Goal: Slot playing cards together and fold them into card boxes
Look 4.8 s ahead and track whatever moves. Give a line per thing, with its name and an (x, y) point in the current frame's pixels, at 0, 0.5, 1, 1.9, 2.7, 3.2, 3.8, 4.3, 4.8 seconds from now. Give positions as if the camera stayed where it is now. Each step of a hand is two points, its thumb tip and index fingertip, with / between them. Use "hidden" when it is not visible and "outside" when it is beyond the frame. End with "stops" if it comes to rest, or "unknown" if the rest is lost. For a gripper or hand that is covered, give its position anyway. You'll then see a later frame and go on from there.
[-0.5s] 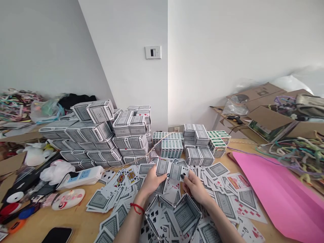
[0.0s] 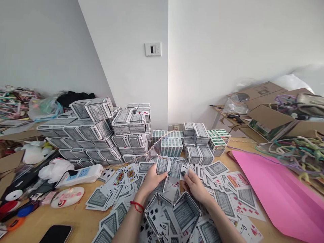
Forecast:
left hand: (167, 172)/(165, 166) (164, 168)/(165, 164) (162, 166)/(164, 162) (163, 165)/(163, 161) (164, 167)/(168, 171) (170, 172)/(168, 172) (167, 170)/(167, 171) (169, 172)/(168, 175) (170, 173)/(170, 175)
right hand: (183, 173)/(186, 182) (184, 172)/(186, 180) (183, 172)/(184, 181) (182, 174)/(184, 182) (181, 174)/(183, 184) (181, 172)/(182, 177) (183, 172)/(183, 180) (178, 173)/(178, 180) (182, 169)/(182, 175)

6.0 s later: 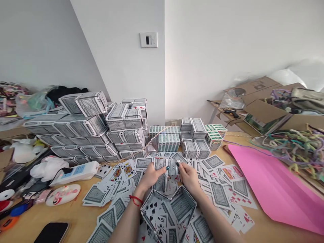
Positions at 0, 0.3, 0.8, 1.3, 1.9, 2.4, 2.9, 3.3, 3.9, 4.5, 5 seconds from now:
interlocked folded playing cards: (164, 169) (161, 166) (160, 165) (159, 162) (158, 157) (162, 155) (161, 157) (161, 156) (156, 154) stops
spade playing card with patterned back: (181, 159) (182, 160) (181, 161) (183, 159) (183, 159) (184, 159) (182, 160) (178, 166) (177, 161) (175, 163) (174, 167)
left hand: (168, 167)/(167, 169) (164, 164)/(163, 164) (160, 161)/(161, 161) (152, 157)/(153, 159) (149, 155)/(151, 157) (160, 162)/(158, 155) (158, 159)/(158, 159) (156, 159)/(154, 160) (156, 159)/(155, 157) (156, 159)/(156, 158) (158, 160)/(157, 155)
right hand: (179, 164)/(180, 174) (183, 165)/(184, 162) (185, 163)/(186, 166) (187, 161)/(187, 165) unknown

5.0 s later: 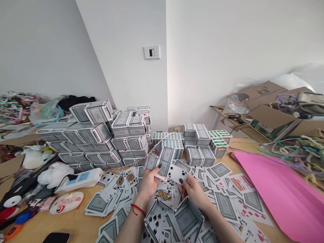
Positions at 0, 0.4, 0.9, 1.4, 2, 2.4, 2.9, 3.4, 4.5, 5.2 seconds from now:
interlocked folded playing cards: (161, 161) (167, 163) (169, 165) (170, 166) (172, 167) (173, 167) (172, 166) (173, 168) stops
spade playing card with patterned back: (178, 175) (179, 174) (184, 172) (185, 173) (184, 175) (184, 175) (184, 175) (186, 174) (184, 178) (184, 179)
left hand: (161, 167)/(161, 162) (167, 167)/(168, 167) (164, 170)/(163, 166) (166, 171)/(164, 168) (167, 172)/(165, 170) (168, 171)/(166, 167) (169, 172)/(166, 168) (169, 172)/(167, 167) (169, 174)/(167, 168) (171, 175)/(168, 170)
right hand: (180, 178)/(182, 187) (179, 177)/(182, 184) (186, 172)/(187, 177) (185, 173)/(188, 177) (183, 174)/(186, 181) (183, 174)/(184, 179) (184, 173)/(188, 179) (185, 174)/(191, 178) (182, 175)/(182, 180) (182, 175)/(183, 180)

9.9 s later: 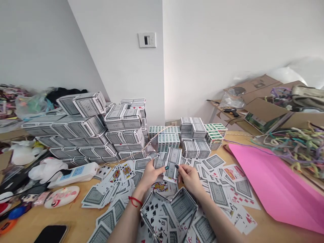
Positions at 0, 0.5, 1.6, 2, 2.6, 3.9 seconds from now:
interlocked folded playing cards: (170, 163) (167, 160) (164, 159) (163, 159) (165, 161) (165, 171)
spade playing card with patterned back: (178, 168) (177, 167) (183, 157) (182, 159) (181, 161) (182, 168)
left hand: (167, 167)/(164, 161) (164, 164)/(160, 159) (159, 162)/(155, 156) (157, 161)/(154, 152) (158, 163)/(156, 152) (161, 167)/(163, 160)
right hand: (178, 165)/(178, 175) (179, 167)/(178, 170) (191, 159)/(188, 160) (190, 160)/(186, 159) (189, 161)/(185, 160) (186, 164)/(183, 165)

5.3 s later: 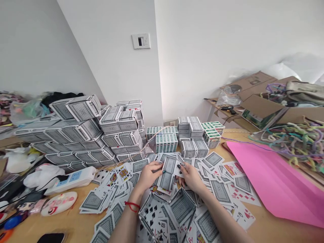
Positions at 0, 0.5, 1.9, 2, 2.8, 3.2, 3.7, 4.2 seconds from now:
spade playing card with patterned back: (179, 169) (177, 166) (177, 164) (178, 164) (179, 161) (179, 165) (177, 165) (176, 166)
left hand: (164, 171)/(167, 166) (158, 168)/(165, 167) (165, 169)/(166, 162) (164, 169)/(165, 162) (161, 167)/(161, 160) (163, 168)/(161, 173) (164, 169)/(160, 175) (165, 169)/(159, 176)
right hand: (178, 165)/(179, 170) (177, 166)/(180, 170) (178, 164)/(181, 174) (181, 163)/(184, 173) (185, 162)/(186, 172) (182, 163)/(186, 173) (177, 166)/(180, 174) (177, 169)/(179, 174)

